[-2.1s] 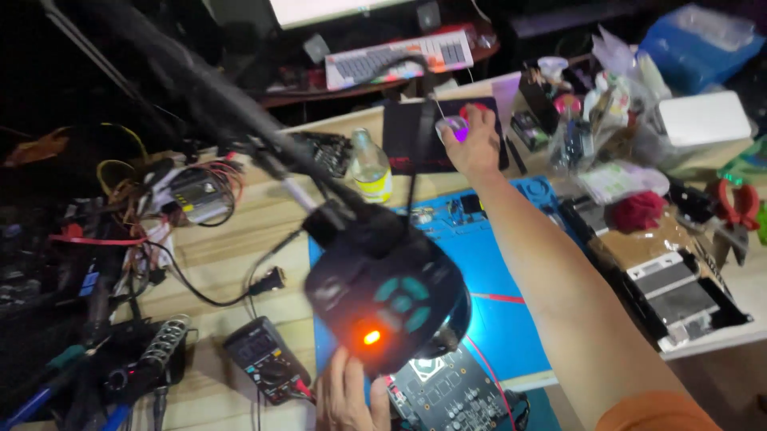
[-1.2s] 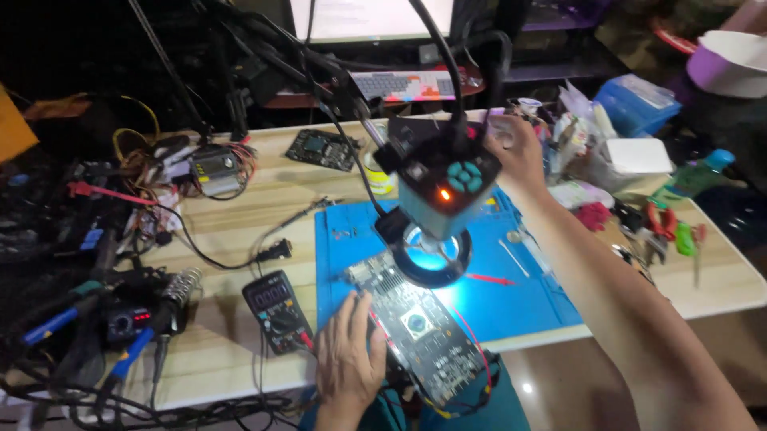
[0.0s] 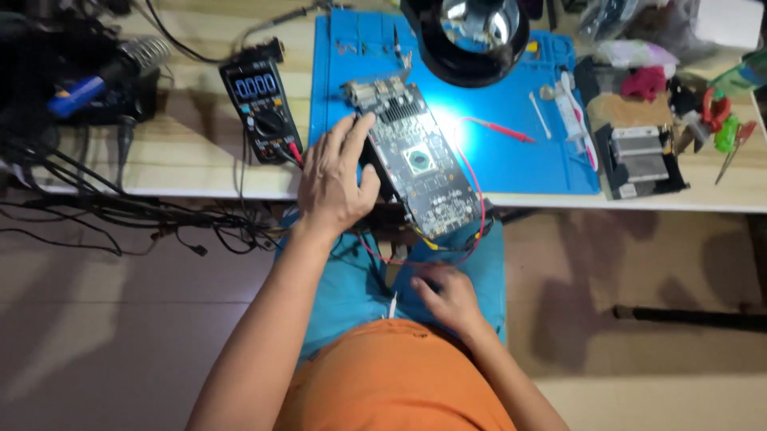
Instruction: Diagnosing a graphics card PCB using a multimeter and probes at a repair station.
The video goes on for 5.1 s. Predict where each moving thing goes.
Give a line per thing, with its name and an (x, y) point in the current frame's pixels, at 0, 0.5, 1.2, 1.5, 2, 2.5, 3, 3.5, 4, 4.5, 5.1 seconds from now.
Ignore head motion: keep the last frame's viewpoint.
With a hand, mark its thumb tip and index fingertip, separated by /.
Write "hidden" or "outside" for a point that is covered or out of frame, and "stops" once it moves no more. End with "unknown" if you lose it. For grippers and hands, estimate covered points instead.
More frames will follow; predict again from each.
graphics card: (417, 162) (418, 164) (423, 163) (425, 165) (426, 163) (428, 149) (424, 149) stops
red multimeter probe: (506, 132) (506, 132) (516, 125) (569, 159) (503, 263) (541, 210) (533, 188) (527, 182) (537, 185) (527, 145) (507, 62)
teal digital microscope with ring light: (470, 24) (470, 24) (470, 24) (470, 24) (470, 24) (470, 24) (470, 24) (470, 24) (470, 24) (470, 24) outside
left hand: (370, 174)/(372, 115) (400, 222)/(380, 127) (404, 209)/(386, 136) (404, 208)/(387, 140) (406, 208)/(382, 143) (413, 198)/(377, 127) (411, 196)/(379, 124) stops
right hand: (414, 280)/(416, 280) (516, 149)/(523, 134) (516, 134)/(518, 127) (559, 152)/(559, 160) (494, 223)/(489, 211) (524, 179)/(512, 180) (517, 180)/(512, 187) (509, 178)/(507, 183) (523, 174)/(522, 168) (564, 73)/(557, 40) (466, 28)/outside

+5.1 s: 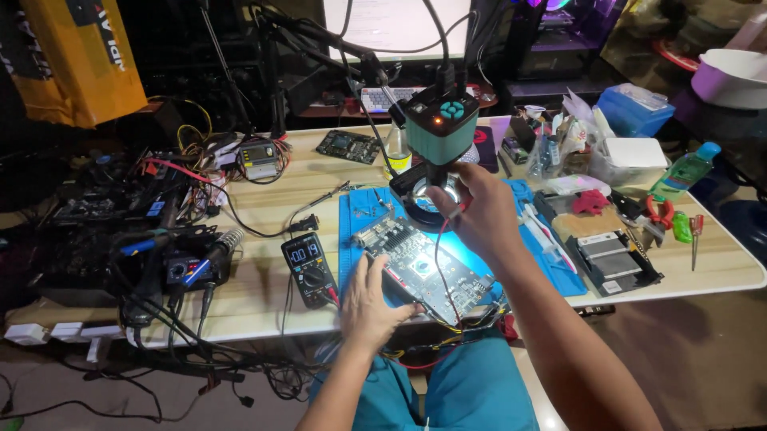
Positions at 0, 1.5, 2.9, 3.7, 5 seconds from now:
red multimeter probe: (460, 207) (461, 211) (519, 287) (511, 321) (507, 294)
left hand: (422, 310)/(386, 254) (425, 309)/(385, 253) (418, 308)/(383, 253) (413, 322)/(393, 261) (395, 305)/(396, 255)
right hand: (428, 193)/(443, 174) (435, 188)/(440, 174) (489, 267)/(480, 270) (476, 307)/(482, 315) (477, 282)/(473, 289)

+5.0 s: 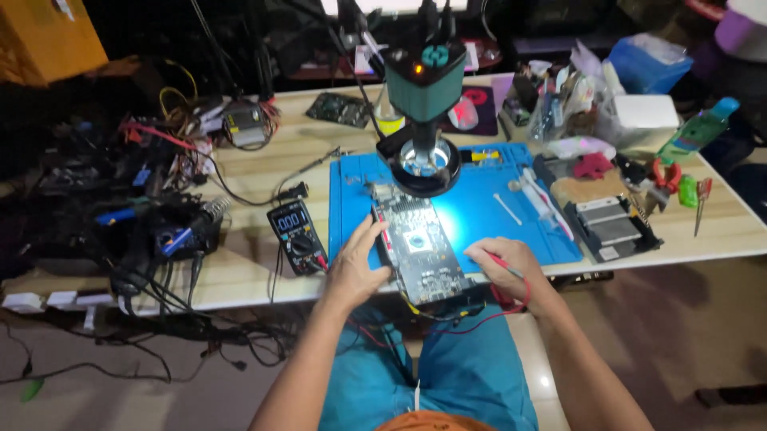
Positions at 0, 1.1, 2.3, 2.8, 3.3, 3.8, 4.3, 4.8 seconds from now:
red multimeter probe: (501, 262) (476, 256) stops
teal digital microscope with ring light: (423, 105) (423, 105) (452, 108) (443, 89) (439, 75) (443, 84) (452, 88) (454, 64)
left hand: (387, 274)/(388, 223) (363, 269)/(376, 216) (465, 138)/(451, 103) (457, 93)/(444, 75) (452, 99)/(437, 73) (460, 106)/(438, 88) (470, 109)/(447, 90) (472, 87)/(445, 61)
right hand: (470, 251)/(466, 257) (453, 244)/(451, 249) (454, 243)/(457, 251) (456, 243)/(452, 249) (456, 242)/(453, 252) (451, 244)/(449, 244) stops

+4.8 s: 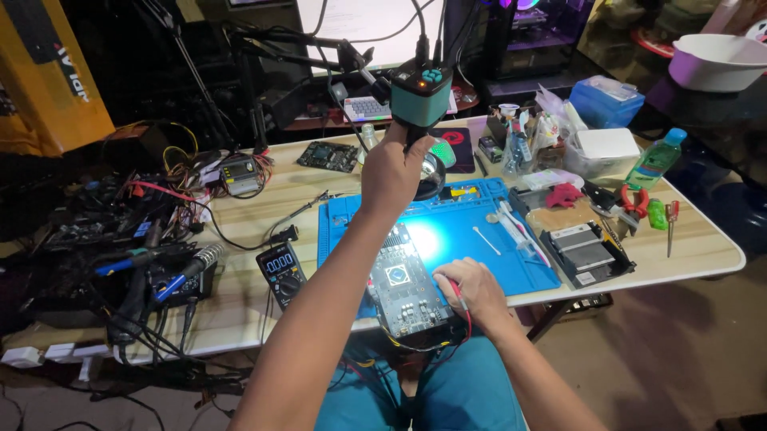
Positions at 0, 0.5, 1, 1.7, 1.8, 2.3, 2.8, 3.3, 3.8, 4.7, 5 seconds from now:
teal digital microscope with ring light: (418, 115) (404, 103) (407, 113) (406, 124) (407, 126) (419, 138) (426, 141) (430, 157) (427, 149) stops
left hand: (432, 134)/(410, 113) (420, 122)/(403, 111) (421, 133)/(403, 120) (417, 145)/(406, 135) (419, 145)/(408, 134) (430, 156)/(415, 131) (438, 160)/(419, 142) (441, 176)/(426, 165) (435, 168)/(421, 154) (438, 174)/(419, 158) (438, 176)/(418, 160)

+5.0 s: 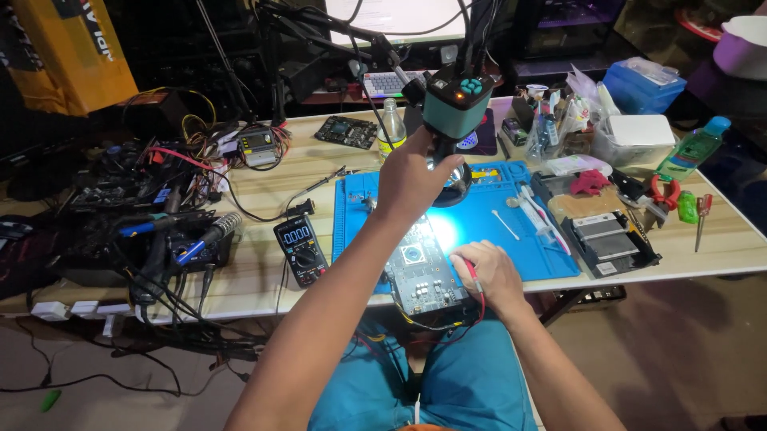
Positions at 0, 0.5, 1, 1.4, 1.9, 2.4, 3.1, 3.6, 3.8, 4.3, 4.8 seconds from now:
red multimeter probe: (471, 271) (471, 271) (472, 271) (472, 271) (479, 266) (444, 245) (444, 247) (445, 246) (445, 244) (461, 238) (454, 236)
left hand: (464, 155)/(443, 138) (463, 157)/(445, 136) (464, 157)/(445, 133) (461, 161)/(434, 126) (387, 226)/(372, 205) (383, 240)/(364, 223) (381, 245)/(376, 226) stops
right hand: (451, 259)/(451, 259) (451, 258)/(451, 260) (451, 259)/(451, 259) (451, 259)/(451, 259) (466, 259)/(450, 254) (431, 247)/(427, 238) (427, 249)/(424, 240) (430, 250)/(429, 242) (434, 247)/(434, 238) (444, 235)/(446, 232) (438, 236)/(441, 231)

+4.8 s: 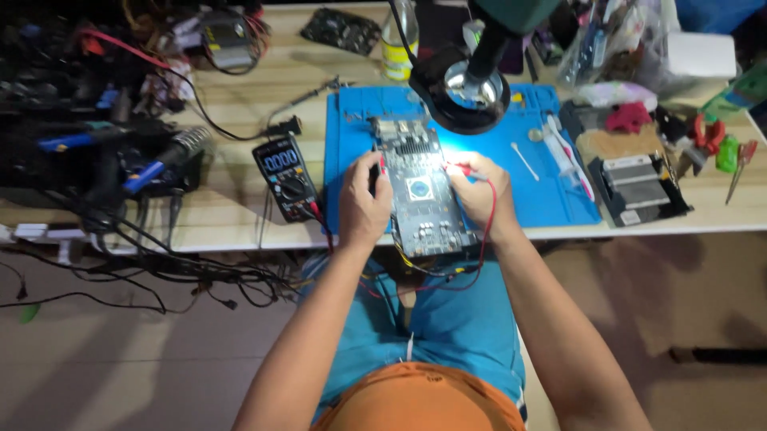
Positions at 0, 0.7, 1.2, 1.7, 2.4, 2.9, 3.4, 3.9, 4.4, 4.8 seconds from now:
left hand: (382, 179)/(380, 154) (385, 177)/(380, 154) (243, 280)/(240, 262) (46, 244)/(16, 244) (61, 227)/(8, 224) (63, 230)/(17, 224) (60, 223)/(23, 215) stops

